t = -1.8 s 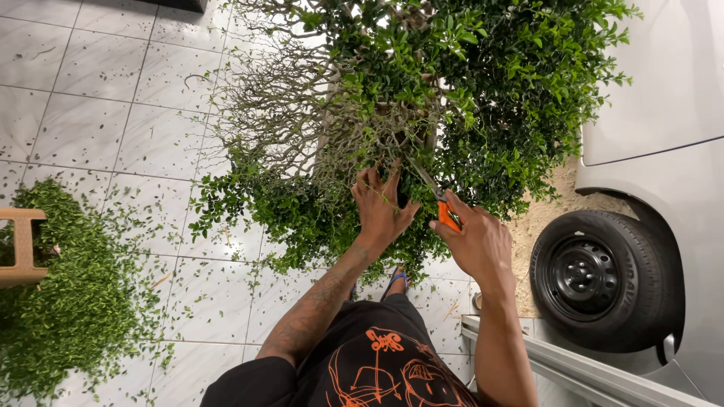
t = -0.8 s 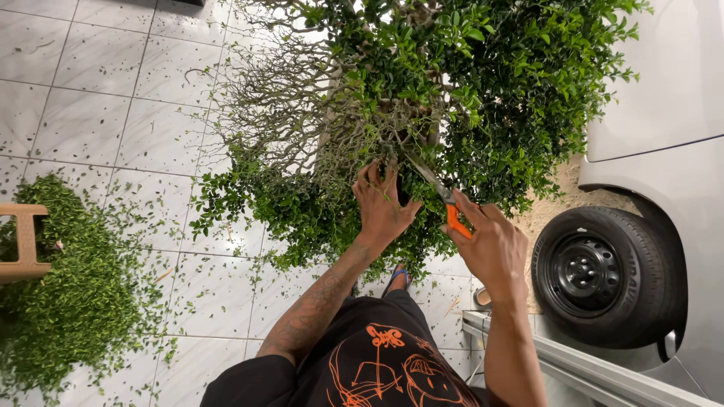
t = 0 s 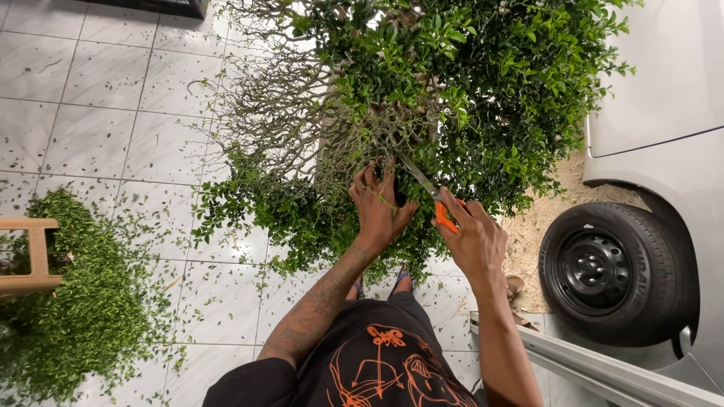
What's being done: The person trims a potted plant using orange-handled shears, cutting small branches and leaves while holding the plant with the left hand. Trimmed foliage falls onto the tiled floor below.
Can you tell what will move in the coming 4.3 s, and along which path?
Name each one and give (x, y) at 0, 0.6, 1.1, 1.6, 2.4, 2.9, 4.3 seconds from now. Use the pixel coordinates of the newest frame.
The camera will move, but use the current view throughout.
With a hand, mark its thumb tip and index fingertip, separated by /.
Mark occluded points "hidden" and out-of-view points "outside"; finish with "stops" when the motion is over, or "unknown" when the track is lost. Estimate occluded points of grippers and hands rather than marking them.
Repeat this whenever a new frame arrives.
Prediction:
orange-handled shears: (437, 196) (444, 198) (440, 194) (438, 193) (435, 190) (453, 189) (443, 209)
left hand: (415, 198)/(392, 158) (417, 189)/(386, 152) (419, 214)/(384, 158) (424, 202)/(391, 161) (418, 197)/(390, 163) stops
right hand: (438, 221)/(445, 190) (444, 226)/(453, 194) (444, 221)/(451, 188) (442, 219)/(450, 187) (439, 216)/(447, 189) (446, 214)/(464, 184) (436, 228)/(453, 202)

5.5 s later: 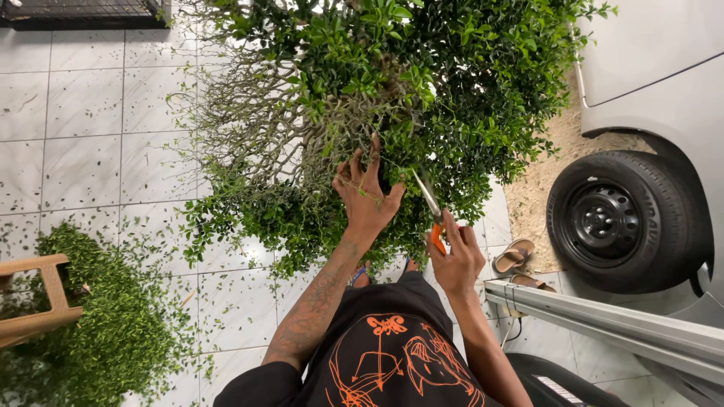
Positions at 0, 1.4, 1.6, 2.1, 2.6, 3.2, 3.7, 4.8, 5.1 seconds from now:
orange-handled shears: (438, 219) (423, 192) (422, 188) (422, 195) (425, 197) (426, 190) stops
right hand: (430, 234)/(445, 213) (420, 211)/(433, 183) (418, 210)/(430, 182) (409, 222)/(425, 191) (418, 222)/(434, 191) (423, 211)/(436, 185) (419, 214)/(434, 185) (426, 219)/(440, 191) (424, 219)/(440, 189)

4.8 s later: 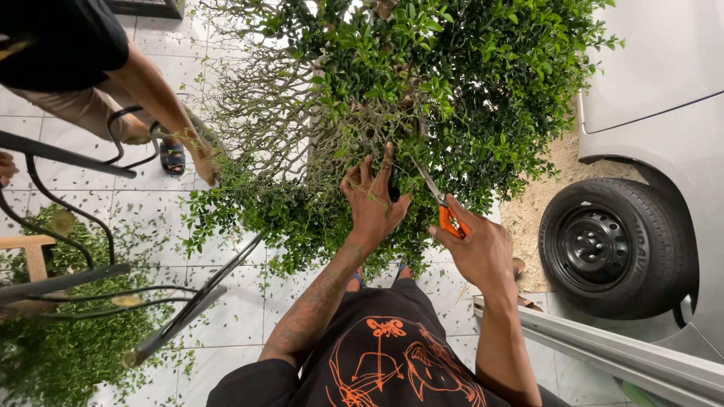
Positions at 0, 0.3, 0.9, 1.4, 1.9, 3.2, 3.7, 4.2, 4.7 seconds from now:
right hand: (433, 227)/(448, 201) (431, 227)/(448, 199) (431, 220)/(444, 194) (432, 220)/(445, 190) (430, 216)/(442, 191) (445, 232)/(456, 197) (444, 219)/(456, 189) (440, 231)/(457, 200) (438, 222)/(456, 190)

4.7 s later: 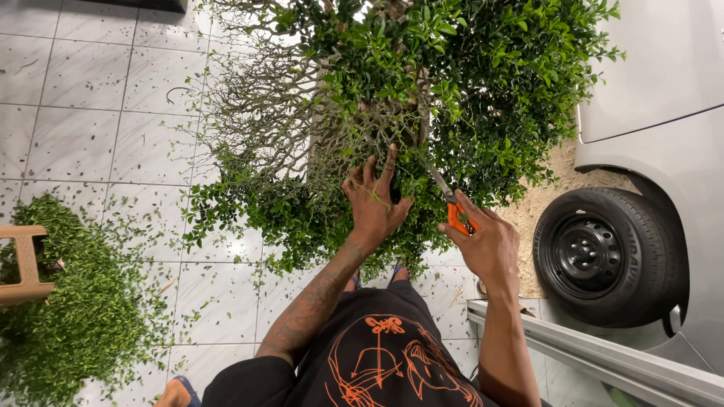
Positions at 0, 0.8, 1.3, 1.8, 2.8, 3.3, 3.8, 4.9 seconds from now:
orange-handled shears: (450, 198) (436, 205) (424, 189) (423, 186) (426, 191) (426, 191) (427, 184) (442, 181)
left hand: (409, 195)/(392, 148) (404, 193)/(371, 156) (407, 199)/(385, 157) stops
right hand: (441, 224)/(459, 193) (430, 231)/(442, 200) (420, 216)/(429, 182) (415, 213)/(427, 182) (429, 213)/(438, 183) (429, 216)/(438, 186) (427, 210)/(439, 179) (446, 205)/(447, 180)

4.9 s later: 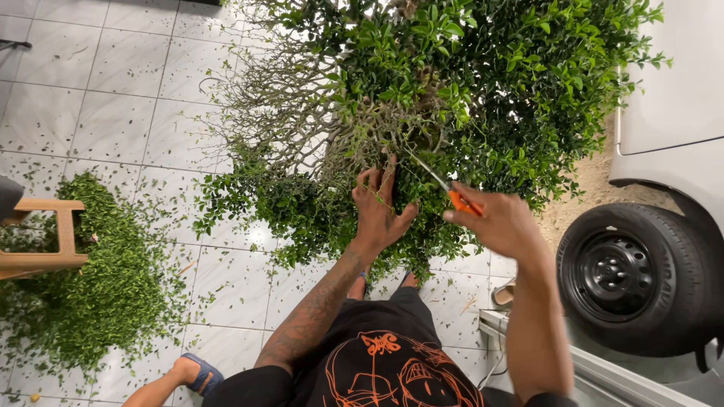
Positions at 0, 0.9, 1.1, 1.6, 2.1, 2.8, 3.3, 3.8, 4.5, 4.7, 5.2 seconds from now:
orange-handled shears: (448, 189) (451, 157) (454, 160) (444, 168) (445, 171) (446, 171) (439, 168) (439, 168) (448, 202) (445, 203) (454, 224)
left hand: (414, 200)/(392, 157) (413, 202)/(389, 161) (416, 201)/(391, 159) (420, 200)/(396, 159) (423, 202)/(396, 159) (422, 199)/(395, 158) (421, 201)/(395, 158) (423, 200)/(397, 158) (387, 179)/(363, 159) (385, 166)/(368, 157) (376, 163)/(364, 155)
right hand: (449, 214)/(455, 188) (470, 180)/(469, 161) (461, 189)/(464, 162) (455, 191)/(450, 161) (453, 193)/(451, 164) (454, 196)/(454, 168) (449, 193)/(447, 164) (448, 191)/(447, 163) (454, 230)/(454, 198) (446, 230)/(451, 197) (450, 260)/(459, 220)

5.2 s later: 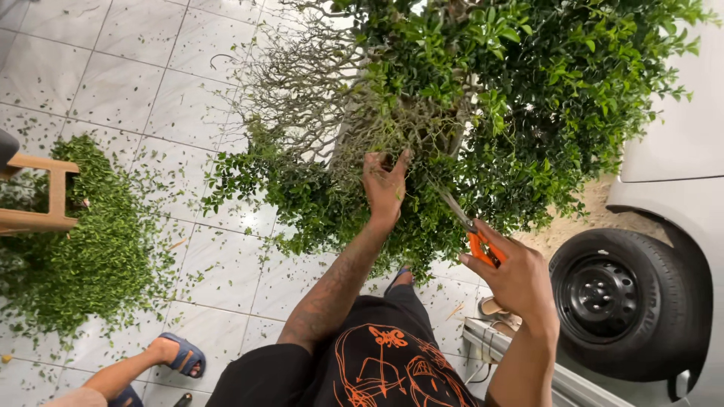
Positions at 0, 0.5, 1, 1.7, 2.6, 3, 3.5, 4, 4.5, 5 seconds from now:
orange-handled shears: (469, 227) (462, 241) (442, 203) (442, 198) (432, 192) (443, 197) (432, 187) (450, 212) (462, 238) (454, 242)
left hand: (394, 157)/(381, 148) (395, 165)/(389, 153) (395, 160)/(381, 145) (391, 157)/(384, 151) (384, 167)/(388, 168) (384, 165)/(378, 161) (381, 166)/(386, 164) (384, 160)/(381, 153) (393, 156)/(389, 152) (391, 160)/(384, 162)
right hand: (462, 263)/(475, 225) (454, 276)/(469, 239) (438, 231)/(452, 198) (447, 222)/(449, 194) (444, 213)/(438, 186) (450, 218)/(449, 192) (444, 212)/(439, 185) (449, 239)/(454, 207) (453, 266)/(468, 230) (444, 270)/(461, 234)

